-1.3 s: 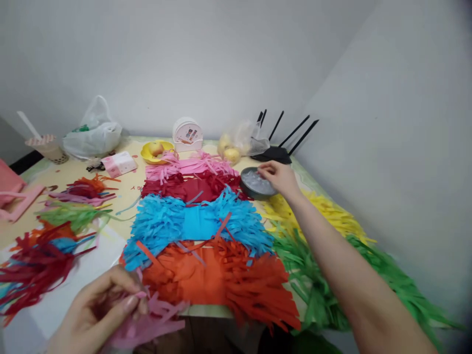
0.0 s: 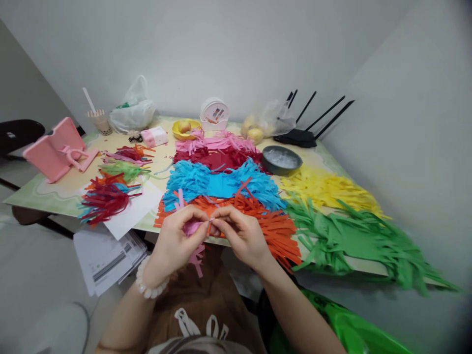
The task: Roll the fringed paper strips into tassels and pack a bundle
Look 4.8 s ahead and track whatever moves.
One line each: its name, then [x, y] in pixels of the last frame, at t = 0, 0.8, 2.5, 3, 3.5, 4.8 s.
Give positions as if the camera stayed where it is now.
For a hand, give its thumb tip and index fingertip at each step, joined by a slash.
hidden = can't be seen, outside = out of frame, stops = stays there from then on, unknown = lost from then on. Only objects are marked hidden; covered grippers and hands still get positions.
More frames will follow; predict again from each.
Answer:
left hand: [208, 223]/[211, 227] [211, 224]/[209, 218] unknown
right hand: [213, 220]/[210, 223] [211, 217]/[212, 221] [332, 209]/[325, 212] [326, 194]/[328, 191] [329, 193]/[331, 189] [335, 193]/[335, 187]

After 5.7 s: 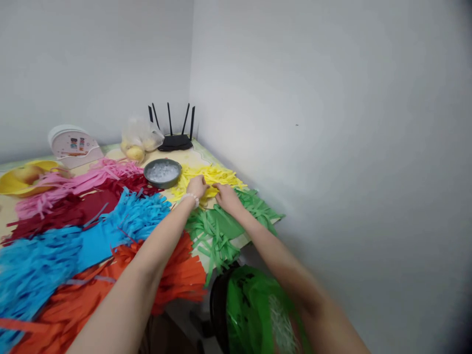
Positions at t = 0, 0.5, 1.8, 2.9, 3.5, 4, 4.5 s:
yellow fringed paper sheet: [209, 187] [209, 191] outside outside outside outside outside
left hand: [209, 185]/[205, 181] [208, 183]/[204, 180] outside outside outside outside outside
right hand: [212, 194]/[213, 188] [210, 201]/[211, 195] outside outside outside outside outside

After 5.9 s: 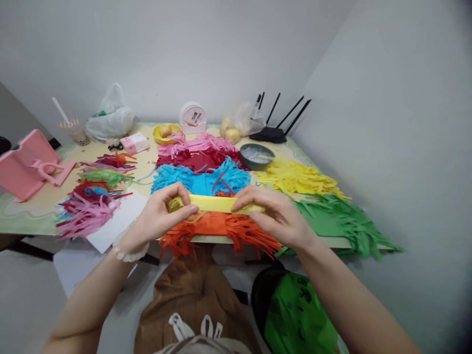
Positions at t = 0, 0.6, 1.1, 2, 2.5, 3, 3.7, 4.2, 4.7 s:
yellow fringed paper sheet: [214, 204] [216, 207] [213, 206] [212, 205] [216, 230] [210, 227] [210, 194] hidden hidden
left hand: [199, 206]/[188, 211] [200, 205]/[197, 206] [200, 207]/[194, 208] [195, 211]/[201, 210] [210, 231]/[217, 232] [199, 229]/[212, 225] [198, 192]/[205, 183] unknown
right hand: [244, 212]/[235, 216] [237, 206]/[234, 207] [236, 207]/[228, 211] [230, 208]/[227, 209] [238, 242]/[221, 243] [212, 230]/[209, 234] [203, 189]/[199, 186] [243, 144]/[245, 143] [236, 145]/[234, 148]

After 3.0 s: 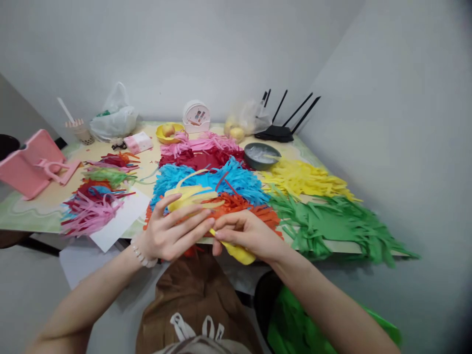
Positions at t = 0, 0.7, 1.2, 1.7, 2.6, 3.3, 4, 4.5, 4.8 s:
yellow fringed paper sheet: [212, 230] [211, 201] hidden hidden [186, 238] [185, 232] [183, 245] [72, 237] [79, 227]
left hand: [201, 231]/[215, 228] [200, 193]/[208, 184] unknown
right hand: [215, 233]/[211, 237] [206, 190]/[202, 187] [248, 143]/[251, 141] [241, 144]/[239, 148] [199, 218]/[197, 218] [195, 219]/[192, 218] [188, 212]/[188, 216] [182, 231]/[176, 234] [200, 231]/[196, 236]

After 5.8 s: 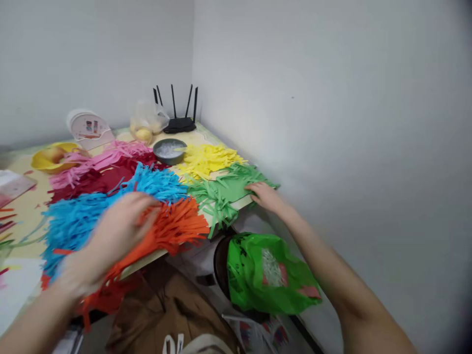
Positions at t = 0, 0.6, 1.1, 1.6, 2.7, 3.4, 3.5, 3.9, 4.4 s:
green fringed paper sheet: hidden [239, 186] [233, 186] [189, 157] [64, 253] [70, 246] [68, 251] [77, 267] [88, 277]
right hand: [252, 195]/[245, 192] [245, 191]/[246, 190] [243, 194]/[234, 190] [229, 194]/[226, 184] [78, 242]/[78, 246] [92, 235]/[68, 239] [113, 232]/[75, 238] [134, 236]/[93, 262] [132, 246]/[109, 285]

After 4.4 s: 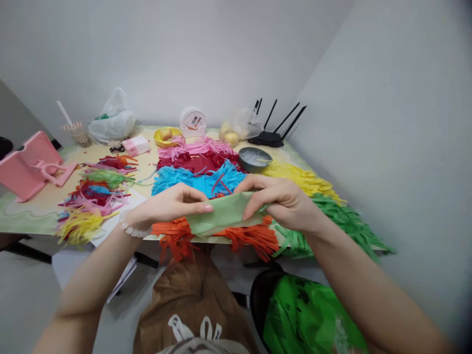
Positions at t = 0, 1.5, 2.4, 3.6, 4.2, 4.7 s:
green fringed paper sheet: [225, 211] [214, 204] [215, 207] [218, 203] stops
left hand: [215, 210]/[209, 220] [196, 199]/[195, 200] [205, 207]/[201, 213] [196, 204]/[201, 208] [203, 204]/[200, 207] [202, 204]/[208, 203]
right hand: [264, 207]/[244, 224] [232, 202]/[230, 203] [231, 211]/[226, 204] [243, 205]/[235, 207] [238, 204]/[239, 207] [238, 204]/[234, 204]

